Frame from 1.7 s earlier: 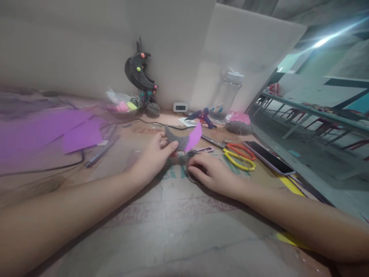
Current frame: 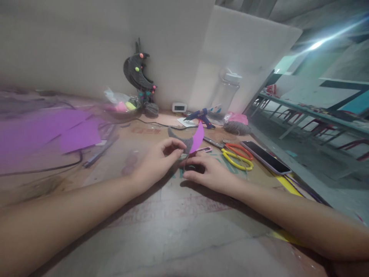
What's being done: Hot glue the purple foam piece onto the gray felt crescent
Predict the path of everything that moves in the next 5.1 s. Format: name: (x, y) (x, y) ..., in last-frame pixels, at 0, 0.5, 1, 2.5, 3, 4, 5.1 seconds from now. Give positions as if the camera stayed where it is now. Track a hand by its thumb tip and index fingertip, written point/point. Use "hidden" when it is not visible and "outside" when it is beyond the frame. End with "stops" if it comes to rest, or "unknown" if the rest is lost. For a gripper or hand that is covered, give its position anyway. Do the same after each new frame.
purple crescent partly wrapped in gray yarn: (189, 146) (187, 153) (188, 156) (187, 158) (187, 160) (192, 149) (192, 150)
gray yarn strand: (186, 166) (191, 163) (196, 161) (198, 155) (198, 154) (197, 165) (198, 167)
left hand: (182, 150)/(184, 150) (190, 166)/(189, 159) (189, 165)/(190, 162) (182, 149)/(183, 148) (184, 152)/(185, 152) (187, 160)/(186, 146) (186, 150)/(181, 130)
right hand: (184, 174)/(182, 170) (196, 164)/(193, 168) (198, 157)/(198, 162) (199, 161)/(200, 164) (199, 155)/(199, 157) (204, 147)/(206, 158) (202, 149)/(205, 159)

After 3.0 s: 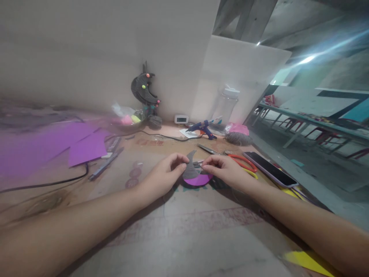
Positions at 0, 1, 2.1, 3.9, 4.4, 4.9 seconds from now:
purple crescent partly wrapped in gray yarn: (190, 173) (194, 161) (195, 163) (183, 164) (183, 163) (181, 161)
gray yarn strand: (200, 165) (200, 178) (201, 180) (203, 162) (233, 187) (208, 168)
left hand: (187, 164)/(188, 164) (190, 173)/(189, 158) (188, 163)/(183, 143) (186, 158)/(185, 161) (185, 157)/(183, 161) (184, 155)/(182, 161)
right hand: (201, 167)/(202, 169) (206, 160)/(209, 171) (204, 162)/(208, 172) (210, 165)/(206, 165) unknown

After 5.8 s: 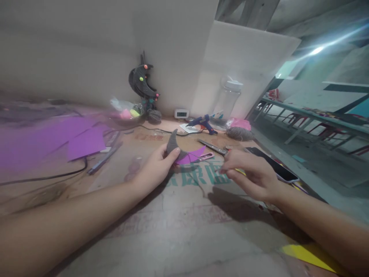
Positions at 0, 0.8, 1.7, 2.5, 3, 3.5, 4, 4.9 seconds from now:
blue hot glue gun: (202, 122) (201, 121) (227, 156) (220, 161) (220, 160) (229, 146) (206, 116) (201, 120)
gray yarn strand: (201, 186) (220, 190) (220, 190) (220, 190) (220, 190) (220, 190) (220, 190) (208, 161)
right hand: (226, 173)/(221, 178) (201, 129)/(203, 124) (219, 162)/(221, 164) (215, 166)/(220, 167) (215, 166)/(222, 168) (223, 151)/(224, 159) (206, 120)/(206, 120) (209, 143)/(206, 141)

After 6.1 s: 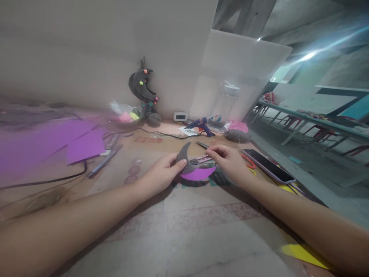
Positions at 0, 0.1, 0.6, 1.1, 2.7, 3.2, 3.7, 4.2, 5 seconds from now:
purple crescent partly wrapped in gray yarn: (187, 169) (187, 169) (187, 161) (191, 165) (184, 160) (185, 161) (186, 161) (191, 164) (190, 164)
gray yarn strand: (203, 156) (202, 159) (202, 172) (199, 177) (237, 180) (237, 180) (237, 180) (201, 170) (201, 173)
left hand: (191, 161)/(193, 167) (190, 161)/(194, 163) (186, 156)/(187, 154) (190, 160)/(189, 164) (183, 153)/(184, 154) (183, 154)/(184, 157) (185, 153)/(185, 157) (189, 158)/(188, 160) (186, 158)/(184, 168)
right hand: (206, 152)/(206, 157) (205, 152)/(202, 154) (202, 166)/(202, 170) (198, 168)/(202, 173) unknown

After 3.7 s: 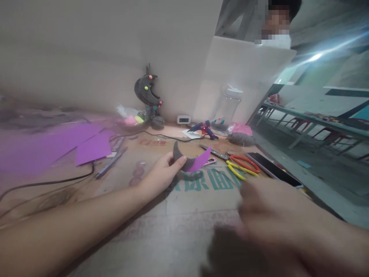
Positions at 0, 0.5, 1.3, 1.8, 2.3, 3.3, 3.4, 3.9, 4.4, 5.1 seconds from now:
purple crescent partly wrapped in gray yarn: (189, 164) (194, 168) (192, 167) (193, 167) (194, 172) (191, 166) (191, 166) (193, 168) (191, 167) (183, 159)
gray yarn strand: (231, 180) (202, 173) (203, 176) (203, 175) (202, 176) (202, 168) (202, 172) (199, 176) (209, 165) (218, 147)
left hand: (188, 157)/(188, 161) (192, 162)/(191, 163) (189, 161)/(186, 171) (190, 161)/(187, 171) (192, 168)/(194, 174) (187, 160)/(183, 172) (188, 160)/(185, 171) (191, 162)/(189, 170) (190, 163)/(185, 173) (180, 153)/(175, 164)

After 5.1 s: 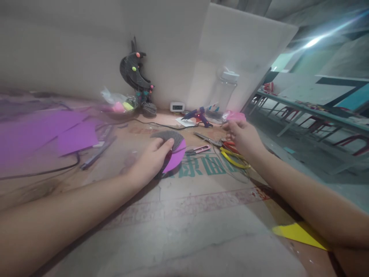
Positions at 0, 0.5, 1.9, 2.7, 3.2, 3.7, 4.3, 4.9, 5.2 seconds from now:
purple crescent partly wrapped in gray yarn: (177, 146) (178, 146) (183, 151) (182, 150) stops
blue hot glue gun: (197, 115) (197, 115) (197, 114) (222, 148) (215, 160) (212, 162) stops
gray yarn strand: (213, 132) (233, 139) (180, 180) stops
left hand: (174, 140)/(168, 151) (175, 141)/(169, 151) (181, 148)/(176, 158) (180, 145)/(176, 156) (180, 144)/(177, 150) stops
right hand: (228, 118)/(230, 126) (248, 111)/(247, 124) (196, 122)/(198, 120) (212, 155)/(213, 156) (207, 167)/(212, 168) (204, 169)/(210, 169) (204, 169)/(210, 170) (204, 168)/(210, 169) (206, 167)/(209, 167)

